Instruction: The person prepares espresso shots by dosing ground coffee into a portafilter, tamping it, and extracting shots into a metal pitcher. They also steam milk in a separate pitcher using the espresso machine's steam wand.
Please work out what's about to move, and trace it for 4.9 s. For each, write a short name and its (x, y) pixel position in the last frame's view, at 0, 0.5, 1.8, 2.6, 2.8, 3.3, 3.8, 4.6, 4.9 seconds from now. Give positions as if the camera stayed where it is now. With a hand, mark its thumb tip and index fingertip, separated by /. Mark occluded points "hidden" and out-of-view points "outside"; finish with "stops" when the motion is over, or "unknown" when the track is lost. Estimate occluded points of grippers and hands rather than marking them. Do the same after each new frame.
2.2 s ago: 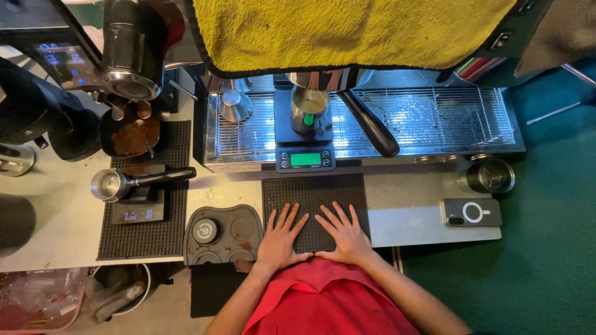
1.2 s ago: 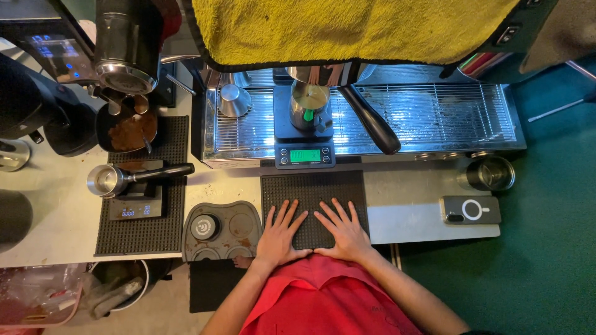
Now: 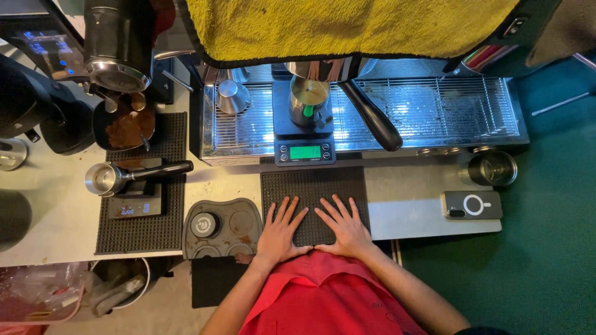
right hand: (316, 248)/(313, 210) (316, 248)/(313, 209) (315, 248)/(313, 209) (316, 248)/(313, 209) (314, 248)/(313, 210) (435, 118)/(492, 71) (408, 156)/(414, 143) (354, 152)/(355, 137) (335, 145)/(337, 128)

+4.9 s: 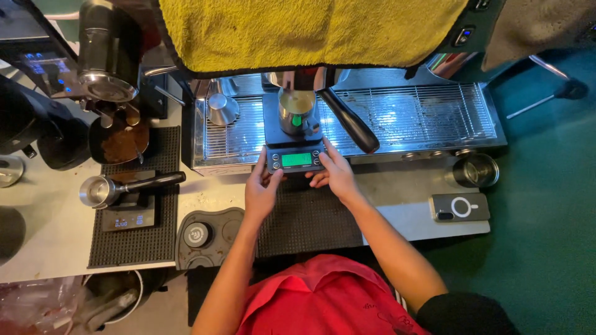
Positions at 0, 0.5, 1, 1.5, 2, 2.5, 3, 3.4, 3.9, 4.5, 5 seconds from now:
black scale with green display: (294, 146) (349, 144) stops
metal pitcher with green tag: (297, 112) (359, 105) stops
spouted portafilter with black handle: (333, 102) (333, 102) (331, 109) (262, 92) (264, 92) (271, 107) (278, 189) (150, 284) (123, 299) (129, 296) (128, 301)
brown cleaning cloth: (104, 308) (104, 308) (104, 308) (104, 308) (104, 308) (104, 308) (104, 308) (104, 308) (77, 319) (64, 314) (126, 288)
left hand: (280, 171)/(264, 148) (337, 169)/(319, 145) (290, 219)/(292, 209) (291, 220)/(294, 214) (292, 223)/(295, 217) (293, 223)/(296, 217) (224, 248)/(221, 239) outside/(120, 322) (8, 334)/outside (40, 333)/(78, 328) (122, 298)/(126, 301)
right hand: (322, 154)/(324, 137) (379, 149)/(378, 138) (337, 104)/(328, 115) (253, 90)/(257, 84) (253, 94)/(255, 83) (255, 117)/(255, 107) (285, 201)/(275, 200) (159, 290)/(155, 294) (131, 311)/(118, 292) (129, 304)/(124, 305) (125, 315)/(123, 318)

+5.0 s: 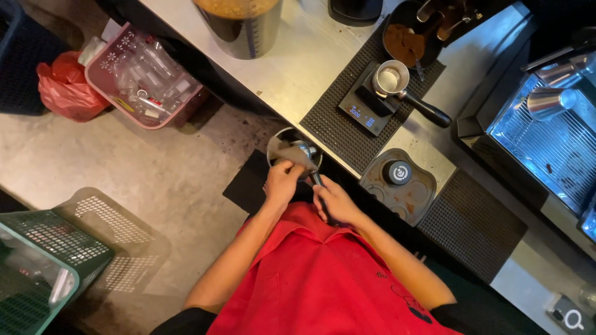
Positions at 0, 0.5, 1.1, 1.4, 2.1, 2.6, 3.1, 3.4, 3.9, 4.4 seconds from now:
spouted portafilter with black handle: (316, 177) (319, 177) (315, 176) (313, 176) (340, 191) (460, 225) (471, 213) stops
brown cleaning cloth: (292, 156) (290, 152) (294, 153) (270, 164) (282, 151) stops
metal spoon: (419, 70) (419, 70) (419, 70) (419, 70) (419, 70) (419, 70) (419, 70) (419, 70) (414, 57) (428, 57)
left hand: (301, 167)/(301, 172) (290, 182)/(293, 169) (303, 190)/(294, 168) (285, 163)/(278, 175) (249, 160)/(248, 158) (449, 224)/(453, 215) (426, 183)/(434, 180) (340, 120)/(346, 118) (331, 99)/(337, 94) (385, 33)/(381, 11)
right hand: (315, 188)/(307, 187) (321, 188)/(309, 181) (317, 182)/(307, 184) (316, 191)/(316, 169) (344, 211)/(334, 200) (468, 243)/(473, 231) (452, 198)/(459, 190) (443, 114)/(446, 112) (425, 66)/(421, 76) (436, 65)/(433, 67)

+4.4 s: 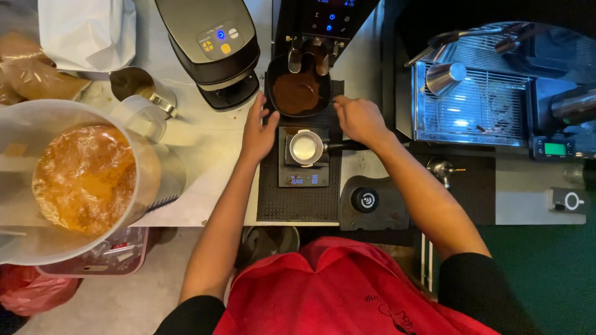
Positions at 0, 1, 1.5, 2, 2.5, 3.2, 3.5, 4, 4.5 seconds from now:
metal spoon: (326, 98) (336, 97) (332, 100) (338, 131) (354, 121) (336, 90) (328, 105) (340, 119) (354, 108)
left hand: (277, 114)/(260, 94) (277, 115)/(271, 95) (259, 178)/(254, 163) stops
right hand: (337, 107)/(335, 105) (354, 97)/(352, 102) (354, 98)/(347, 103) (377, 129)/(367, 133) (379, 139)/(380, 132) (353, 95)/(352, 96) (346, 104)/(343, 109) (378, 115)/(373, 120) (376, 123)/(377, 119)

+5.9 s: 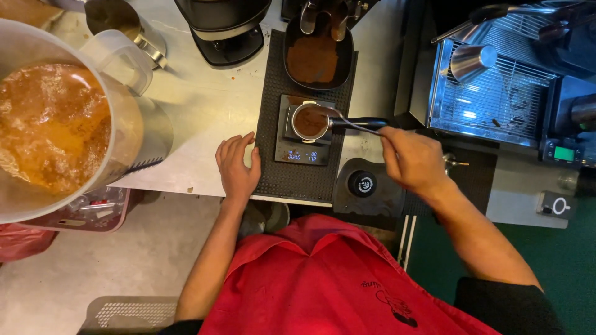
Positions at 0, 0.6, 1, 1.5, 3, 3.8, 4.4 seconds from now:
portafilter with glossy black handle: (341, 123) (341, 123) (341, 123) (341, 123) (342, 127) (394, 243) (401, 243)
metal dosing ring: (310, 121) (310, 121) (310, 121) (310, 121) (313, 115) (398, 222) (393, 176)
metal spoon: (349, 124) (349, 73) (330, 72) (348, 119) (339, 72) stops
left hand: (255, 149)/(252, 134) (253, 150)/(253, 136) (256, 150)/(253, 135) (256, 149)/(253, 135) (256, 149)/(253, 136) (408, 242)/(426, 213) (410, 209)/(418, 173)
right hand: (382, 140)/(380, 134) (374, 76)/(369, 80) (358, 75)/(349, 79) (385, 128)/(378, 126) (342, 114)/(356, 139) (385, 245)/(375, 254) (391, 243)/(384, 256)

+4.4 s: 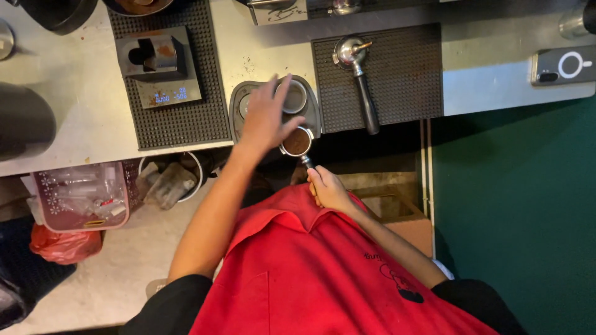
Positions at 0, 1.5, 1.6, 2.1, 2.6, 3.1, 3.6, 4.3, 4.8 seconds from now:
portafilter with glossy black handle: (308, 165) (310, 162) (309, 161) (313, 160) (305, 167) (165, 90) (47, 0) outside (88, 42)
round coffee distributor with logo: (250, 106) (298, 139) (296, 139) (253, 112) stops
left hand: (302, 122)/(291, 75) (297, 162)/(311, 133) (297, 159)/(307, 128) (308, 154)/(301, 124) (323, 176)/(321, 153) (176, 144)/(174, 141) (147, 113)/(109, 90) (152, 111)/(109, 84) (165, 115)/(122, 86)
right hand: (310, 169)/(309, 185) (313, 167)/(312, 181) (313, 166)/(312, 180) (315, 165)/(316, 180) (311, 175)/(311, 174) (163, 108)/(174, 115) (24, 4)/(44, 18) outside/(30, 16) (70, 50)/(91, 60)

